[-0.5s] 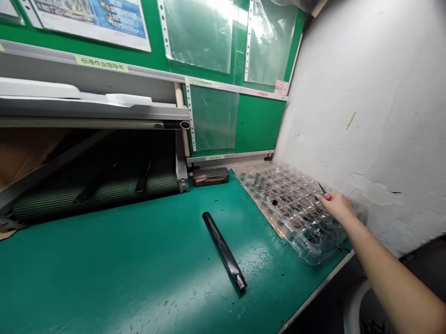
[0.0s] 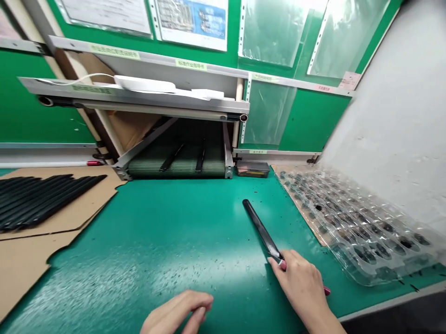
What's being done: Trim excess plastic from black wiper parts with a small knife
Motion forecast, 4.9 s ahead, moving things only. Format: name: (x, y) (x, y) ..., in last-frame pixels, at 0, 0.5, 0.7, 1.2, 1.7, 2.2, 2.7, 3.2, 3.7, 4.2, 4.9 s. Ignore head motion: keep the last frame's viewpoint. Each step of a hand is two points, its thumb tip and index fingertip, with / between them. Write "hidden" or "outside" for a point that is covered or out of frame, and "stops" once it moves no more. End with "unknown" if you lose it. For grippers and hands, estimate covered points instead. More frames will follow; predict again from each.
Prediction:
black plastic wiper part: (263, 232) outside outside outside outside outside outside outside outside (163, 292) (135, 286)
small pink-handled knife: (296, 273) outside outside outside outside outside outside outside outside outside outside

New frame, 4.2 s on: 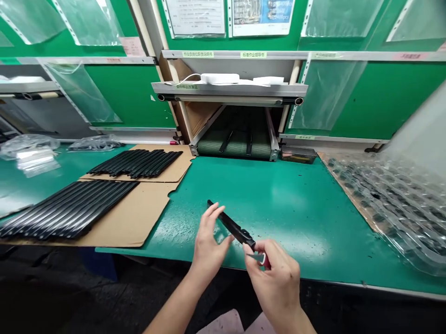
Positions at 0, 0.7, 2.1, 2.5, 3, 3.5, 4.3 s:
black plastic wiper part: (231, 225) (205, 217) (210, 231) (212, 232) (209, 233) (201, 227) (211, 227)
small pink-handled knife: (265, 261) (232, 248) (236, 268) (246, 269) (247, 280) (256, 276) (253, 271)
left hand: (231, 231)/(226, 211) (215, 205)/(212, 202) (214, 212)/(219, 212) (219, 214)/(221, 216) (214, 213)/(216, 215) (208, 214)/(209, 214) (213, 216)/(220, 231)
right hand: (250, 245)/(255, 256) (231, 251)/(226, 247) (212, 294)/(236, 278) (213, 289)/(238, 281) (209, 304)/(239, 297) (238, 276)/(236, 259) (230, 268)/(240, 273)

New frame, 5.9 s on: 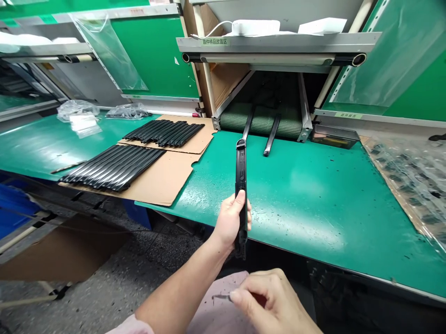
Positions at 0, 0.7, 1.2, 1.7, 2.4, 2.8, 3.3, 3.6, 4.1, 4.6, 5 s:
black plastic wiper part: (241, 199) (255, 208) (250, 219) (245, 216) (249, 214) (239, 204) (208, 223) (208, 232) (200, 202) (237, 205) (247, 217)
small pink-handled knife: (240, 298) (266, 257) (280, 253) (287, 239) (280, 253) (278, 239) (273, 224) (272, 227) (307, 238) (287, 267) (264, 249)
left hand: (247, 189)/(249, 206) (253, 192)/(272, 197) (247, 194)/(264, 198) (241, 192)/(254, 195) (254, 195)/(258, 200) (251, 197)/(246, 210) (246, 209)/(244, 212) (248, 213)/(249, 216) (245, 204)/(241, 205) (237, 189)/(245, 198) (250, 197)/(254, 211)
right hand: (242, 278)/(257, 305) (258, 252)/(271, 270) (273, 254)/(269, 247) (277, 239)/(276, 234) (270, 251)/(272, 246) (260, 233)/(272, 250) (270, 224)/(263, 217) (266, 226)/(262, 217) (298, 223)/(293, 216) (278, 268)/(273, 272) (241, 263)/(259, 258)

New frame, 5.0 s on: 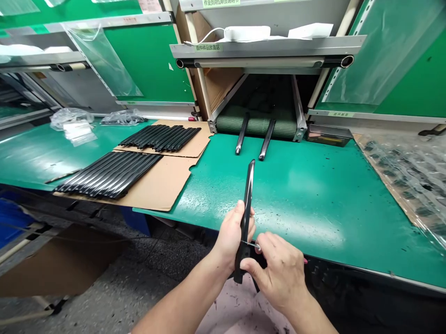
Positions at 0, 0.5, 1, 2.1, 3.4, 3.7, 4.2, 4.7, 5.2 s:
black plastic wiper part: (246, 219) (243, 218) (249, 224) (235, 220) (243, 239) (241, 241) (248, 196) (235, 193) (231, 202)
small pink-handled knife: (263, 250) (270, 235) (273, 235) (283, 227) (289, 236) (276, 240) (277, 249) (266, 245) (259, 251)
left hand: (247, 199)/(252, 213) (247, 198)/(252, 212) (250, 203)/(258, 219) (239, 223)/(238, 227) (255, 247)/(254, 248) (254, 249)/(257, 242) (231, 187)/(233, 173) (234, 183)/(242, 191) (227, 184)/(239, 191)
right hand: (241, 265)/(259, 259) (270, 237)/(261, 225) (269, 237)/(269, 225) (261, 257)/(273, 239) (256, 229)/(271, 233) (251, 231)/(266, 239) (253, 244)/(254, 250) (226, 261)/(248, 248) (257, 254)/(247, 247)

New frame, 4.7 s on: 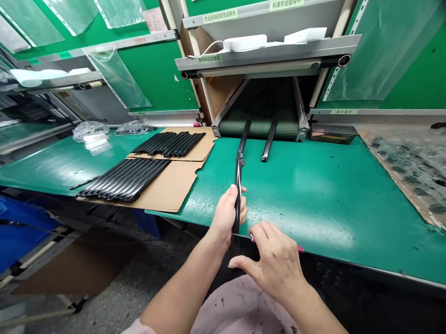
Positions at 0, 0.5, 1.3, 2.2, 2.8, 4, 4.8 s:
black plastic wiper part: (238, 193) (234, 202) (235, 202) (233, 205) (238, 202) (252, 216) (198, 187)
small pink-handled knife: (268, 242) (262, 247) (264, 254) (259, 253) (264, 247) (307, 202) (277, 237)
left hand: (237, 183)/(245, 190) (231, 184)/(242, 190) (232, 185)/(242, 192) (231, 188)/(242, 192) (235, 184)/(243, 194) (254, 202)/(260, 216) (216, 212)/(227, 205)
right hand: (231, 256)/(252, 245) (260, 251)/(250, 244) (256, 254)/(251, 246) (252, 253)/(246, 245) (257, 247)/(253, 238) (291, 195)/(290, 189) (252, 237)/(254, 241)

